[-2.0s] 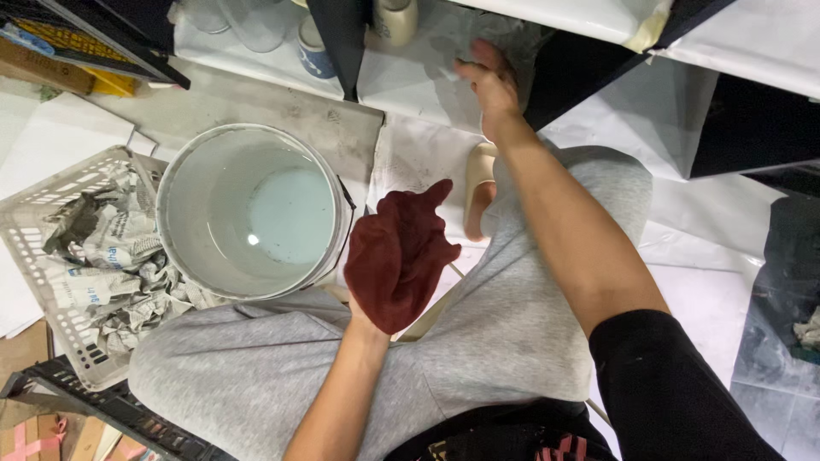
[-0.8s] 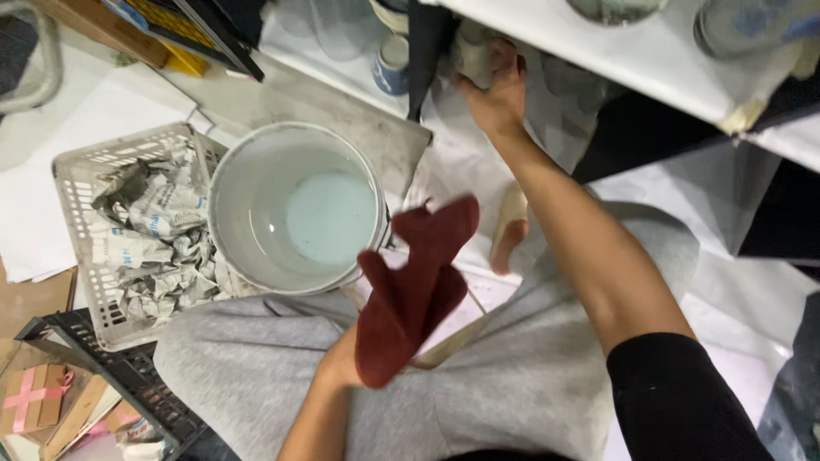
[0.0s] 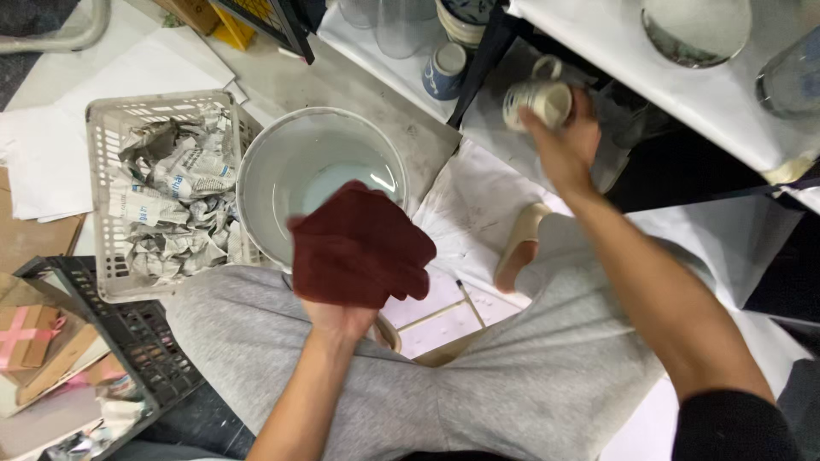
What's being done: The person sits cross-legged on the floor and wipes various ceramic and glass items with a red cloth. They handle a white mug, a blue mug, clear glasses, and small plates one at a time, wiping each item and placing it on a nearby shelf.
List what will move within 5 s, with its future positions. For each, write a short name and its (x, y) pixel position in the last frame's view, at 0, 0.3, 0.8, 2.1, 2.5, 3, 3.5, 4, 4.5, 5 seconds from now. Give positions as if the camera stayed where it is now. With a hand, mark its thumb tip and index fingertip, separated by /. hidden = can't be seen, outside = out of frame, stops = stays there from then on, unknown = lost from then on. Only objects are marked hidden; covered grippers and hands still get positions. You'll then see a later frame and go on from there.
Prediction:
dark red cloth: (360, 248) (390, 292) (371, 285) (366, 323) (381, 360) (399, 322) (398, 313) (395, 307) (393, 299) (384, 329)
white mug with blue drawing: (536, 104) (479, 237) (402, 326) (491, 305) (454, 306) (421, 301) (415, 305) (429, 300) (426, 315) (434, 354)
left hand: (310, 242)/(354, 209) (363, 263)/(419, 261) (419, 302)/(420, 284) (382, 329)/(385, 309) (449, 383)/(434, 340) (424, 338)/(426, 282) (419, 307)/(415, 291) (437, 332)/(416, 303) (402, 300)/(402, 274) (378, 298)/(403, 279)
right hand: (521, 110)/(558, 86) (479, 273)/(514, 206) (429, 355)/(414, 287) (545, 303)/(480, 265) (480, 315)/(450, 268) (442, 328)/(435, 264) (428, 347)/(414, 291) (432, 335)/(439, 264) (434, 348)/(434, 279) (462, 353)/(440, 281)

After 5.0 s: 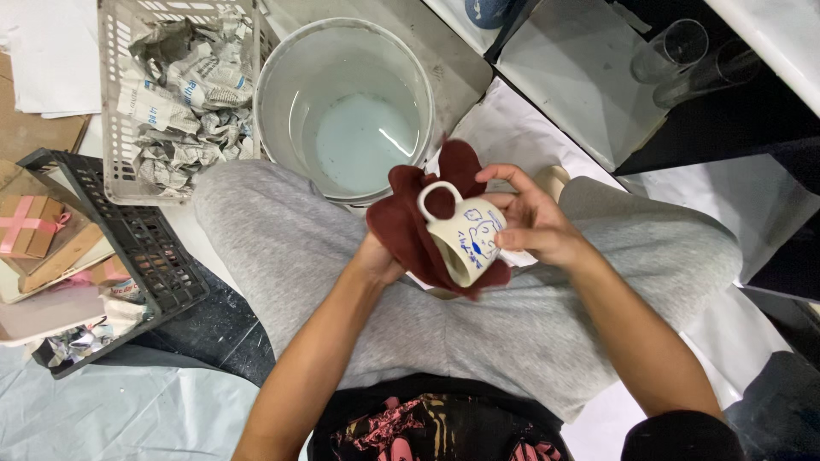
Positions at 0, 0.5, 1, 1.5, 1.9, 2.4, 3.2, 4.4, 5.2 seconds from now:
dark red cloth: (410, 224) (394, 197) (393, 181) (404, 178) (412, 182) (418, 191) (405, 193) (455, 93) (484, 90)
white mug with blue drawing: (466, 238) (445, 228) (448, 211) (465, 237) (451, 232) (448, 233) (515, 162) (609, 40) (613, 3)
left hand: (409, 189)/(434, 178) (401, 179)/(418, 168) (407, 174)/(423, 160) (401, 166)/(429, 159) (432, 188)/(445, 166) (418, 181)/(457, 178) (364, 158)/(433, 151) (410, 53)/(480, 66) (425, 35)/(484, 64)
right hand: (495, 238)/(477, 173) (471, 231)/(476, 172) (465, 240)/(490, 179) (505, 212)/(473, 177) (489, 205)/(467, 182) (491, 207)/(462, 211) (544, 186)/(521, 145) (638, 49)/(599, 41) (592, 20)/(615, 6)

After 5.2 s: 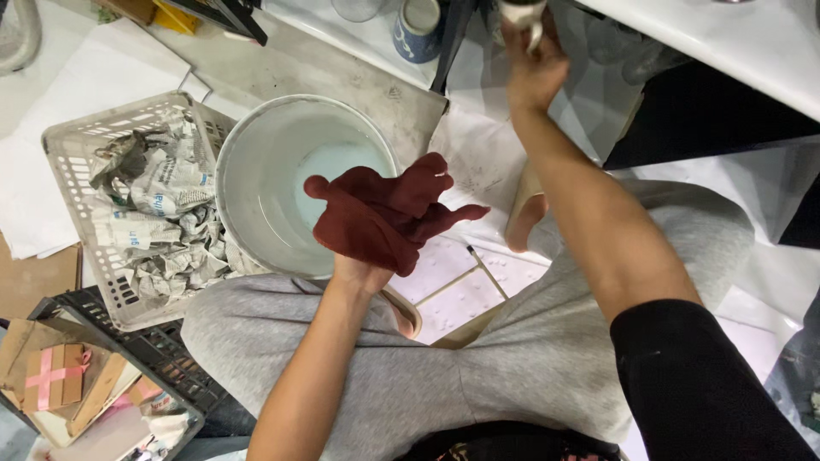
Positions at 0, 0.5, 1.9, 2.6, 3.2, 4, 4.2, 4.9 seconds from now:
dark red cloth: (382, 213) (361, 230) (169, 247) (222, 259) (378, 270) (367, 278) (378, 286) (379, 283)
white mug with blue drawing: (521, 13) (510, 12) (502, 5) stops
blue ceramic cup with white pattern: (418, 29) (418, 29) (396, 39) (373, 126) (425, 243) (397, 238) (390, 239) (414, 253)
left hand: (307, 177)/(370, 196) (405, 238)/(408, 185) (196, 215)/(193, 204) (270, 242)/(252, 200) (401, 230)/(421, 210) (373, 236)/(388, 245) (371, 238)/(389, 241) (390, 244)/(413, 236)
right hand: (508, 30)/(528, 8) (489, 37)/(493, 21) (388, 59)/(395, 3) (359, 165)/(368, 102) (433, 295)/(424, 223) (443, 230)/(434, 232) (441, 227)/(456, 233) (438, 263)/(431, 248)

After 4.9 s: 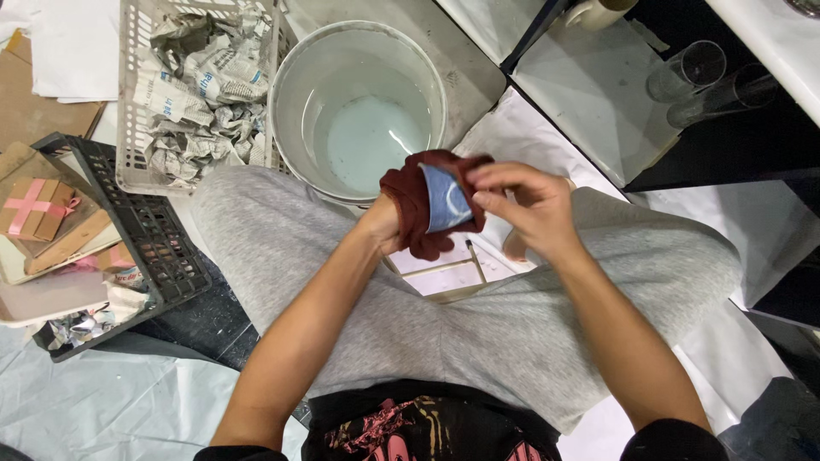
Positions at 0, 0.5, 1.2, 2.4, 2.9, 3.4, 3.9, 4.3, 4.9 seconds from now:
dark red cloth: (415, 202) (409, 196) (411, 206) (422, 208) (455, 246) (446, 223) (421, 185) (424, 186) (438, 190)
blue ceramic cup with white pattern: (446, 199) (440, 204) (427, 175) (467, 211) (500, 246) (441, 185) (454, 169) (467, 176) (478, 177)
left hand: (437, 172)/(457, 176) (434, 180)/(446, 177) (421, 159)/(449, 165) (451, 207)/(458, 173) (475, 219)/(484, 215) (432, 159)/(445, 157) (444, 174)/(449, 147) (443, 193)/(456, 173) (464, 200)/(469, 172)
right hand: (480, 198)/(480, 181) (452, 225)/(447, 185) (450, 253)/(443, 200) (459, 255)/(461, 177) (532, 150)/(496, 125) (498, 196)/(487, 198) (454, 215)/(493, 139) (456, 201)/(488, 137) (476, 192)/(508, 133)

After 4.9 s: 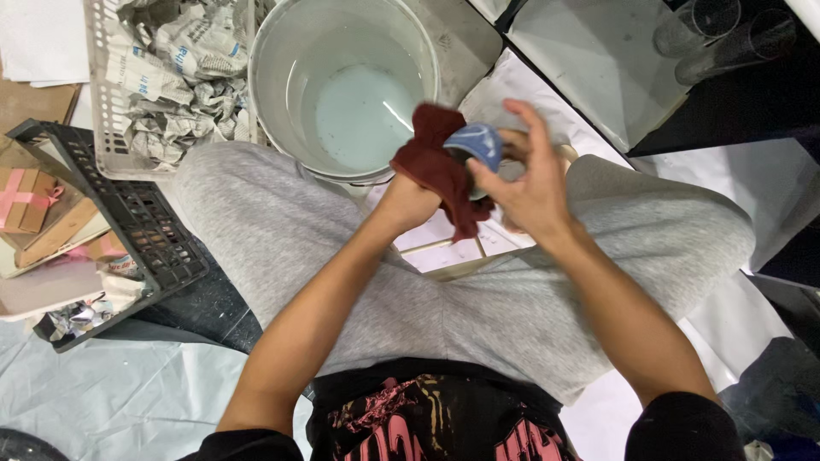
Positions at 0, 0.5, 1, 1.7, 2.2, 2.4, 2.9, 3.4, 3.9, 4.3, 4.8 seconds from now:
dark red cloth: (433, 166) (427, 183) (442, 176) (439, 163) (436, 167) (443, 152) (434, 184) (427, 180) (419, 182) (422, 176) (417, 185)
blue ceramic cup with white pattern: (475, 151) (469, 175) (462, 208) (471, 172) (462, 158) (463, 161) (483, 167) (482, 171) (480, 187) (490, 179) (470, 185)
left hand: (461, 176)/(466, 146) (446, 183)/(440, 178) (451, 194)/(460, 174) (450, 186)/(462, 159) (441, 168)/(452, 151) (438, 170)/(450, 156) (500, 213)/(489, 135) (494, 202)/(470, 118) (480, 187)/(486, 140) (454, 175)/(495, 134) (476, 225)/(473, 140)
right hand: (474, 168)/(507, 103) (460, 185)/(489, 110) (462, 195)/(481, 130) (464, 192)/(495, 115) (461, 176)/(503, 103) (475, 166)/(500, 126) (497, 144)/(466, 158) (450, 224)/(494, 112) (441, 240)/(512, 135) (443, 224)/(521, 131) (436, 231)/(494, 129)

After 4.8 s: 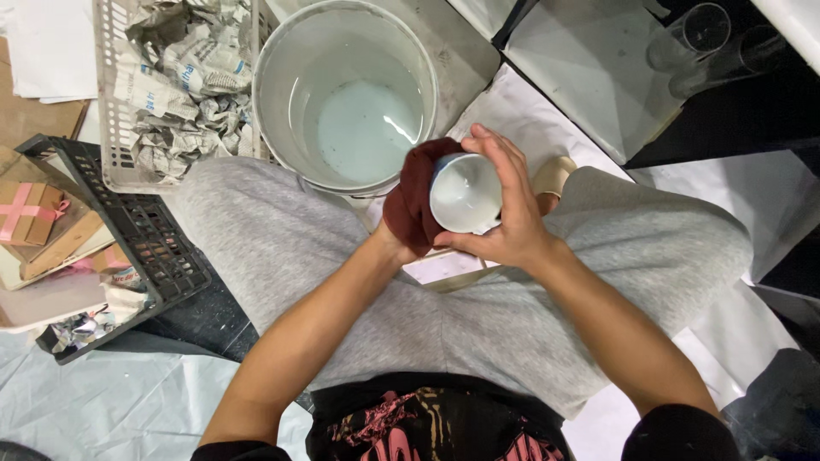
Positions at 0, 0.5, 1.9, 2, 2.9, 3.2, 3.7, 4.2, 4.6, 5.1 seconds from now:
dark red cloth: (413, 195) (393, 186) (401, 186) (405, 191) (414, 179) (410, 184) (422, 174) (421, 187) (392, 172) (390, 173)
blue ceramic cup with white pattern: (465, 193) (431, 175) (464, 154) (464, 165) (470, 164) (454, 176) (464, 184) (464, 174) (437, 158) (432, 152)
left hand: (471, 233)/(468, 150) (397, 147)/(435, 145) (461, 193)/(454, 141) (444, 207)/(440, 172) (446, 177)/(448, 142) (428, 132)/(447, 145) (455, 161)/(465, 159) (450, 137)/(481, 150) (410, 129)/(443, 126) (394, 122)/(429, 121)
right hand: (433, 240)/(486, 139) (422, 224)/(443, 158) (450, 199)/(491, 147) (450, 204)/(485, 156) (450, 199)/(493, 137) (434, 213)/(488, 139) (454, 223)/(490, 119) (458, 205)/(496, 107) (453, 208)/(479, 114) (492, 173)/(507, 128)

